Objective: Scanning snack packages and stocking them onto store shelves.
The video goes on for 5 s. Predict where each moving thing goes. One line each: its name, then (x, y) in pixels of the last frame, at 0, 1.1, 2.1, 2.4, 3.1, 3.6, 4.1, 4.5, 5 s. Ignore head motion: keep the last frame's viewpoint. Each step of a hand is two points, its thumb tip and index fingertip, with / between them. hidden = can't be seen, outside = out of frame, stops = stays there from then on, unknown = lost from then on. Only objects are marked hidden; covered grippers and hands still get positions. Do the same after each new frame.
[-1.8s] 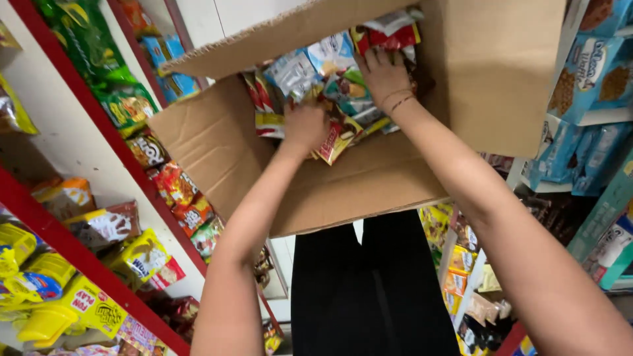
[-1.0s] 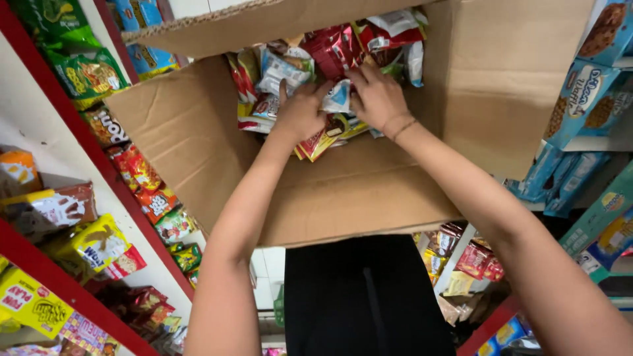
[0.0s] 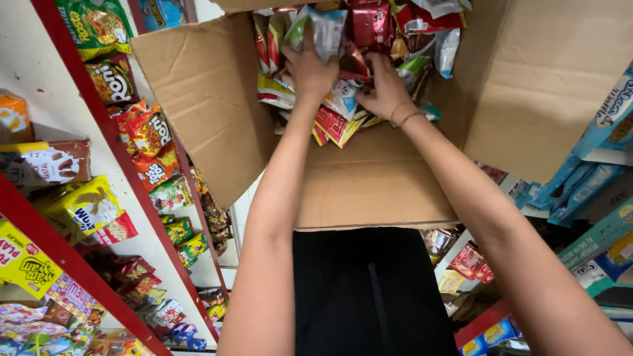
blue cloth: hidden hidden outside outside outside (513, 354) outside outside outside
left hand: (335, 57)/(304, 18) (285, 57)/(280, 46) (457, 350)/(487, 318) outside (516, 330)/(535, 329) (499, 334)/(511, 328) outside outside outside
right hand: (358, 94)/(367, 56) (367, 92)/(388, 50) outside/(475, 346) outside outside outside outside outside outside

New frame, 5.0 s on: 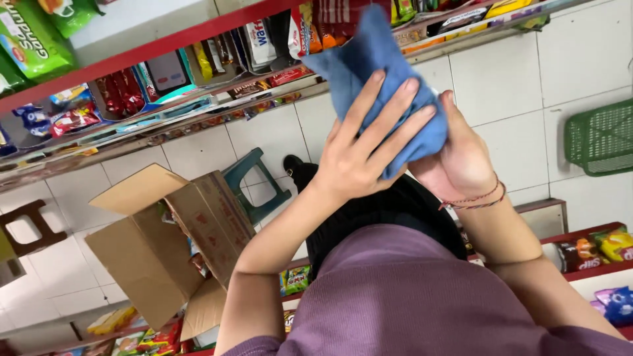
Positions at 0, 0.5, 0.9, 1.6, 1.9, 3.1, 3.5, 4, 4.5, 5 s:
Crispy Crackers packet: (435, 90) (451, 95) (412, 82) (408, 88) (406, 91) (497, 151) (477, 145) (472, 119) (466, 84) (419, 101)
blue cloth: (381, 94) (319, 122) (357, 136) (366, 107) (365, 109) outside (433, 3) stops
dark red checked cloth: (341, 15) (341, 15) (341, 15) (341, 15) (341, 15) (341, 15) (381, 30) (477, 78) (451, 104) (392, 127)
left hand: (407, 144)/(428, 107) (321, 140)/(332, 133) (374, 169)/(377, 145) (390, 143)/(400, 106) (387, 166)/(401, 129) outside (363, 16)/(351, 1) (431, 134)/(439, 82) (417, 159)/(434, 119) (383, 142)/(357, 111)
right hand: (449, 94)/(399, 84) (553, 64)/(481, 31) (450, 79)/(411, 45) (401, 112)/(365, 100) (432, 88)/(384, 73) (562, 141)/(524, 114) (531, 130)/(502, 106) (443, 112)/(417, 93) (499, 97)/(447, 65) (483, 83)/(452, 51)

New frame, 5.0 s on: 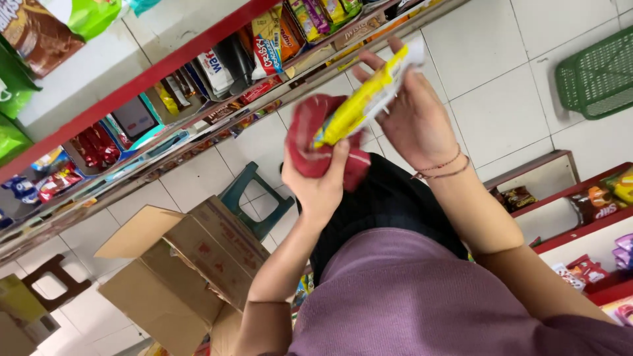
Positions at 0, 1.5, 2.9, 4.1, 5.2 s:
Crispy Crackers packet: (368, 96) (442, 112) (360, 107) (363, 102) (376, 109)
dark red checked cloth: (321, 138) (315, 10) (293, 19) stops
black barcode scanner: (237, 61) (237, 61) (245, 48) (279, 68) (290, 157)
left hand: (344, 142)/(311, 117) (333, 7)/outside (253, 50)/(222, 39) (319, 135)/(305, 124) (302, 200)/(291, 175)
right hand: (424, 66)/(391, 38) (504, 83)/(465, 62) (418, 98)/(379, 90) (369, 125)/(332, 139) (399, 119)/(390, 113)

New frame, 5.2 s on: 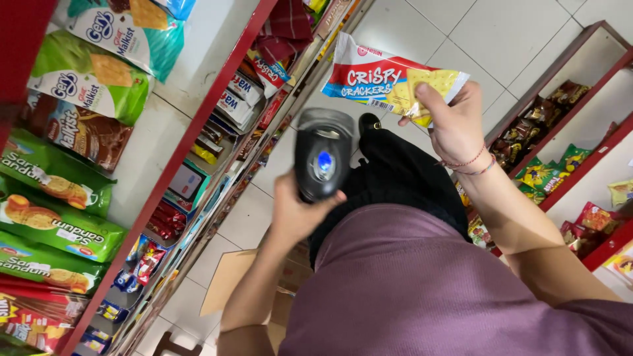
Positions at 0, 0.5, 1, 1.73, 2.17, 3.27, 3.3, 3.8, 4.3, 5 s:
Crispy Crackers packet: (394, 83) (398, 67) (440, 62) (442, 11) outside outside outside outside hidden hidden
black barcode scanner: (322, 156) (344, 157) (288, 88) hidden hidden hidden hidden hidden hidden hidden
left hand: (345, 194)/(327, 173) (362, 197)/(343, 171) (272, 69)/(267, 64) (546, 315)/(537, 232) outside outside outside outside (327, 186)/(310, 171) (322, 279)/(321, 279)
right hand: (420, 85)/(410, 82) (424, 71)/(416, 65) (466, 70)/(458, 61) (476, 46)/(474, 26) (514, 19)/outside outside outside outside outside (268, 307)/(260, 312)

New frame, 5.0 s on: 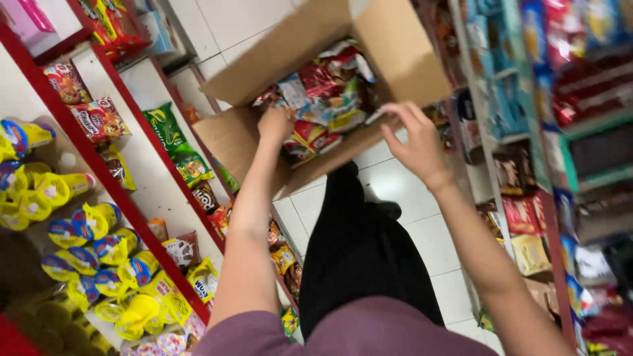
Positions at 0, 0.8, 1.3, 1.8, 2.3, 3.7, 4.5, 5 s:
red and yellow Better snack packet: (310, 136) (310, 136) (270, 71) (273, 60) (270, 82) hidden hidden hidden
light blue and white snack packet: hidden (293, 74) (255, 44) (258, 31) (258, 31) hidden hidden hidden
left hand: (289, 116)/(285, 110) (298, 81)/(284, 81) (252, 58)/(247, 58) (294, 83)/(292, 78) (287, 105)/(282, 98) (620, 326)/(607, 320) (629, 290)/outside outside
right hand: (385, 126)/(384, 109) (330, 81)/(324, 74) (316, 61)/(320, 54) (325, 47)/(326, 38) (319, 64)/(317, 58) outside outside outside

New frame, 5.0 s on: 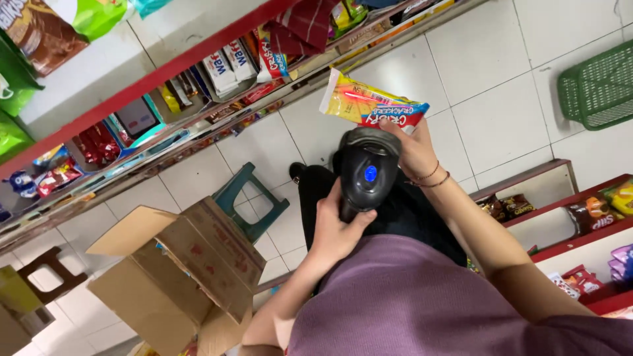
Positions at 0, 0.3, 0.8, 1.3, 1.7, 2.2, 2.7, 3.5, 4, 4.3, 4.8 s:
Crispy Crackers packet: (271, 57) (271, 57) (271, 57) (271, 57) (271, 57) (271, 57) (271, 57) (271, 57) (252, 109) (244, 122) (380, 126)
Crispy Crackers packet: (374, 105) (380, 100) (407, 120) (359, 124) (343, 150) (385, 27) outside outside outside stops
black barcode scanner: (367, 170) (353, 165) (212, 68) (204, 121) stops
left hand: (375, 209)/(360, 179) (360, 205)/(346, 180) (220, 59)/(199, 56) (251, 69)/(224, 53) (310, 155)/(310, 120) (331, 66)/(332, 41) outside (383, 37)/(389, 9) (268, 118)/(236, 97) (261, 135)/(225, 121) (359, 174)/(357, 125)
right hand: (383, 120)/(380, 108) (388, 116)/(386, 103) (411, 118)/(427, 102) (369, 129)/(364, 88) (352, 155)/(335, 129) (434, 47)/(425, 16) outside outside (373, 87)/(381, 63) (374, 95)/(373, 72) (410, 113)/(400, 88)

